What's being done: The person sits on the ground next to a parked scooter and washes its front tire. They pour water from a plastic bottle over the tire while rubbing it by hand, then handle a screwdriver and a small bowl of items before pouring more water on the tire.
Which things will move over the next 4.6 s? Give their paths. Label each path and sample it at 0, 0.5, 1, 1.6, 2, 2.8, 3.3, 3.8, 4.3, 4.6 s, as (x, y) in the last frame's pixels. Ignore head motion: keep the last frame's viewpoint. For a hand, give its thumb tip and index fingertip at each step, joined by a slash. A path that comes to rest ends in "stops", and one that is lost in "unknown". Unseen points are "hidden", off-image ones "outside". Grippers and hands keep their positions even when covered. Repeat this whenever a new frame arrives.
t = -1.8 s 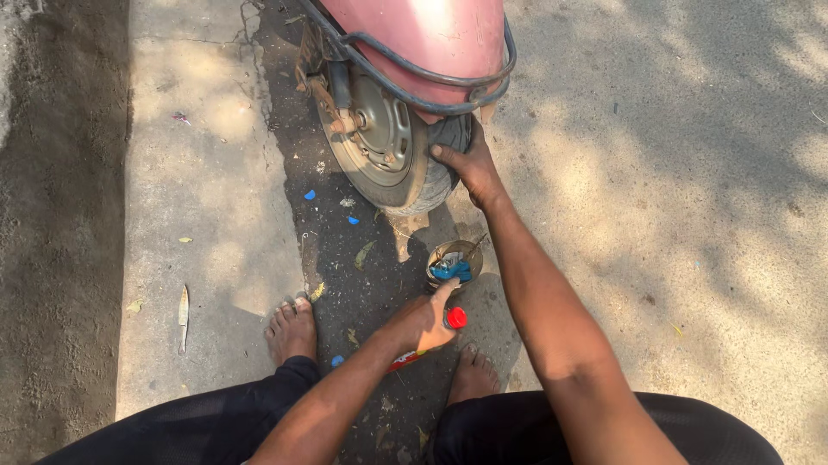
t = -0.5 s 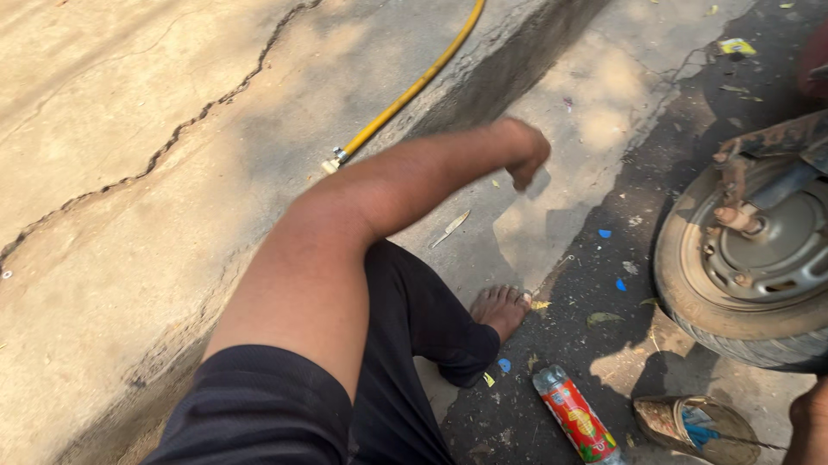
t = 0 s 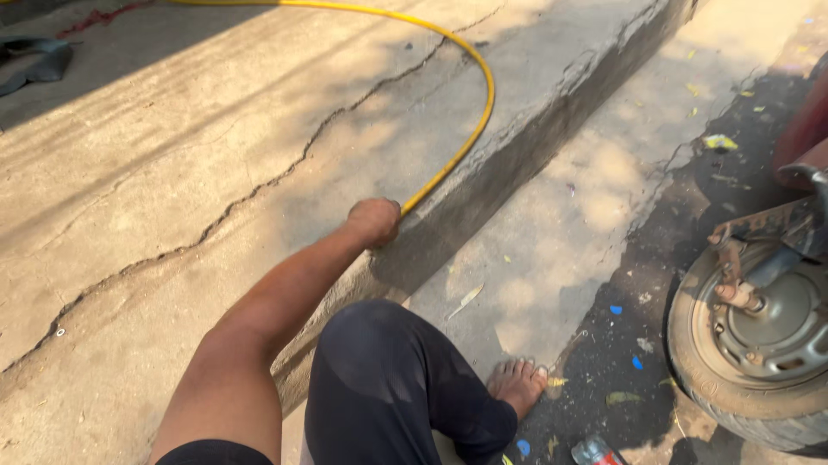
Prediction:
yellow air hose with metal nozzle: (484, 114) (433, 89) (426, 153) (477, 208) (472, 300) (471, 284) (471, 326) (473, 377) (485, 392) (489, 396)
scooter front wheel with black tire: (763, 333) (763, 333) (763, 333) (805, 350) (786, 345) (804, 344) (801, 346) (808, 348) (807, 357) (807, 360)
left hand: (388, 229)/(389, 225) (576, 358)/(574, 308) outside outside outside (670, 439)/(658, 435) (709, 390)/(695, 393) (784, 360)/(771, 363) (764, 364)/(750, 354) (769, 360)/(758, 360)

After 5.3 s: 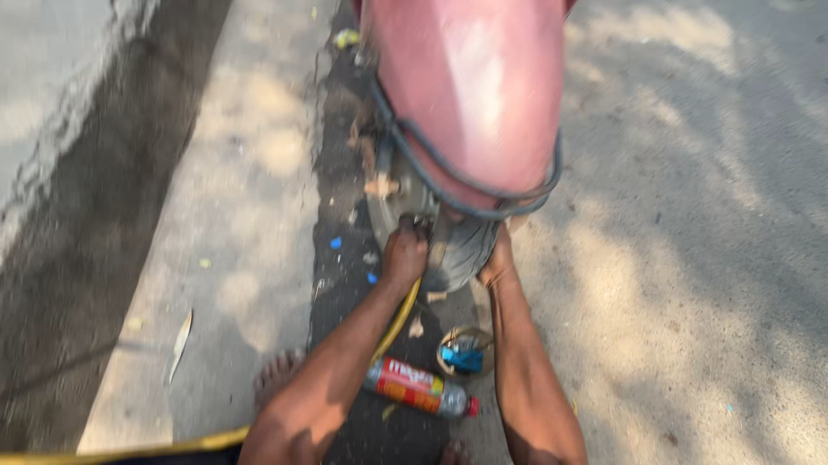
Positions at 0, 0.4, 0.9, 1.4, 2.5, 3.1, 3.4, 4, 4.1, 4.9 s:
yellow air hose with metal nozzle: (213, 440) (380, 314) (385, 302) (180, 445) (185, 445) stops
right hand: (494, 201)/(463, 196) (485, 205)/(454, 201) (480, 206)/(446, 198) (486, 204)/(456, 199) stops

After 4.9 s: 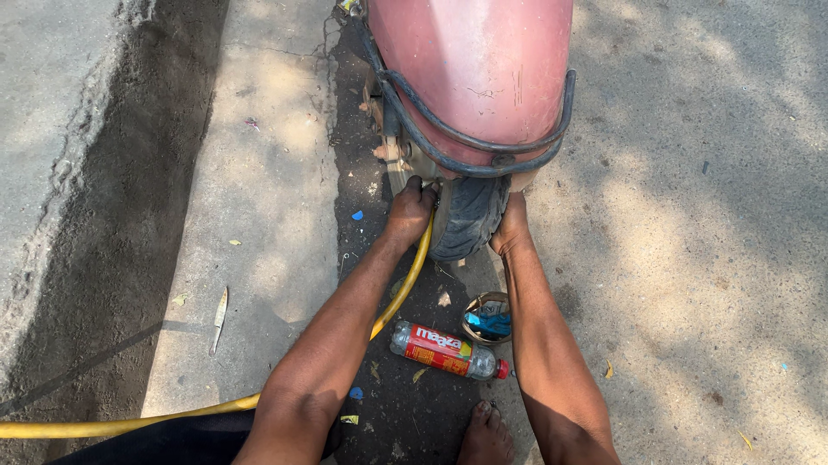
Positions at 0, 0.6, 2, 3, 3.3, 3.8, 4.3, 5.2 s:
yellow air hose with metal nozzle: (229, 406) (225, 407) (228, 406) (227, 406) (228, 406) (227, 406) (217, 408) (290, 336)
left hand: (436, 183)/(427, 187) (436, 182)/(427, 186) (433, 184)/(426, 185) (434, 183)/(426, 188) (433, 184)/(426, 188) (433, 185)/(427, 188) (420, 178)/(413, 179) (340, 244)/(315, 221)
right hand: (506, 162)/(477, 160) (510, 161)/(482, 161) (508, 161)/(482, 157) (511, 160)/(482, 160) (511, 160)/(483, 158) (509, 161)/(480, 162) (520, 158)/(486, 150) (512, 200)/(492, 166)

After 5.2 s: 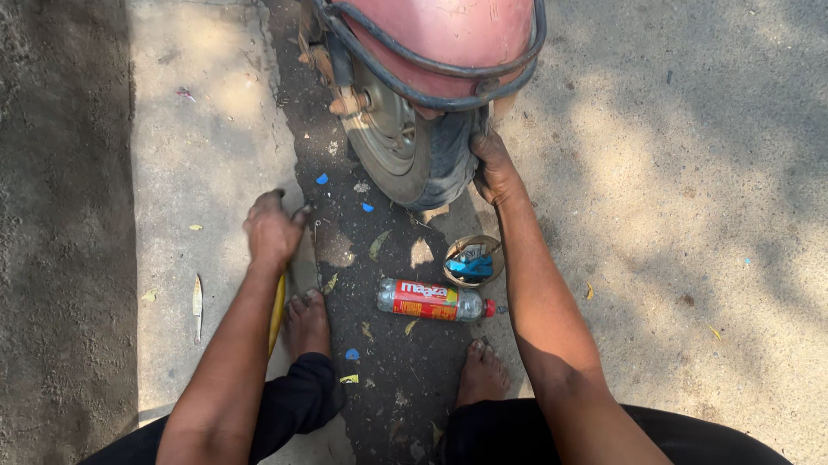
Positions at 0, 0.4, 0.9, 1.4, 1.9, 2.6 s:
plastic Maaza bottle with red cap: (432, 301) (432, 301) (432, 301) (412, 319) (393, 336) (412, 358)
yellow air hose with metal nozzle: (277, 310) (99, 382) outside stops
scooter front wheel with black tire: (408, 139) (403, 149) (370, 133) (371, 142) (367, 162) (367, 162)
left hand: (309, 211)/(278, 190) (421, 181)/(384, 120) (362, 141)/(352, 106) (379, 151)/(314, 96) (309, 222)/(291, 198) (227, 265)/(203, 216)
right hand: (478, 137)/(453, 103) (434, 136)/(436, 109) (356, 117)/(387, 92) (356, 194)/(380, 144) (385, 335)/(379, 265) (395, 345)/(383, 295)

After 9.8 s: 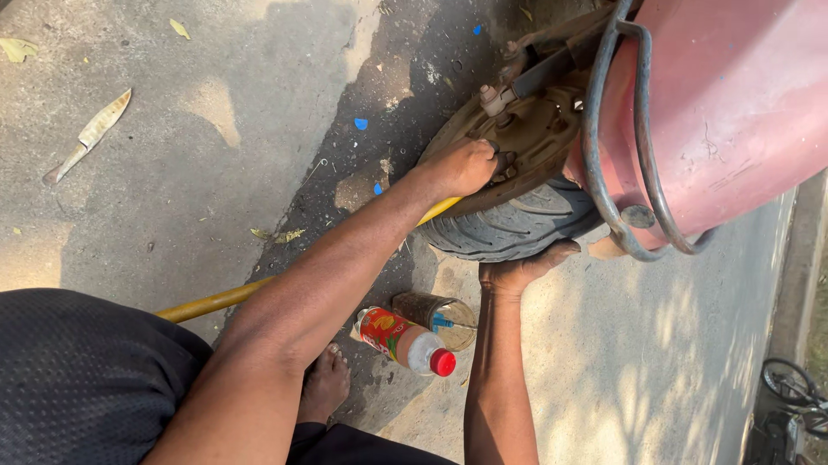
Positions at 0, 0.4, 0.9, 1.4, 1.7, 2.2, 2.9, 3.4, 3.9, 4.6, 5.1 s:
plastic Maaza bottle with red cap: (401, 340) (401, 340) (401, 340) (401, 340) (401, 340) (401, 340) (401, 340) (388, 366) (418, 360) (413, 380) (400, 379)
yellow air hose with metal nozzle: (222, 300) (210, 302) (193, 303) (175, 308) (168, 306) (165, 305) (214, 305) (261, 304) (261, 304) hidden hidden
left hand: (496, 162)/(486, 166) (489, 157)/(480, 165) (481, 156)/(477, 162) (471, 153)/(467, 161) (463, 153)/(462, 159) (468, 149)/(461, 153) (327, 94)/(297, 46) (352, 386)/(415, 314) (446, 382)/(438, 324) (431, 170)/(406, 145) (427, 165)/(401, 141)
right hand: (577, 251)/(552, 198) (569, 248)/(547, 198) (571, 242)/(551, 192) (569, 241)/(548, 189) (573, 238)/(550, 184) (585, 237)/(555, 177) (416, 353)/(436, 318) (416, 382)/(428, 356) (383, 399)/(445, 348) (432, 402)/(402, 356) (417, 396)/(390, 357)

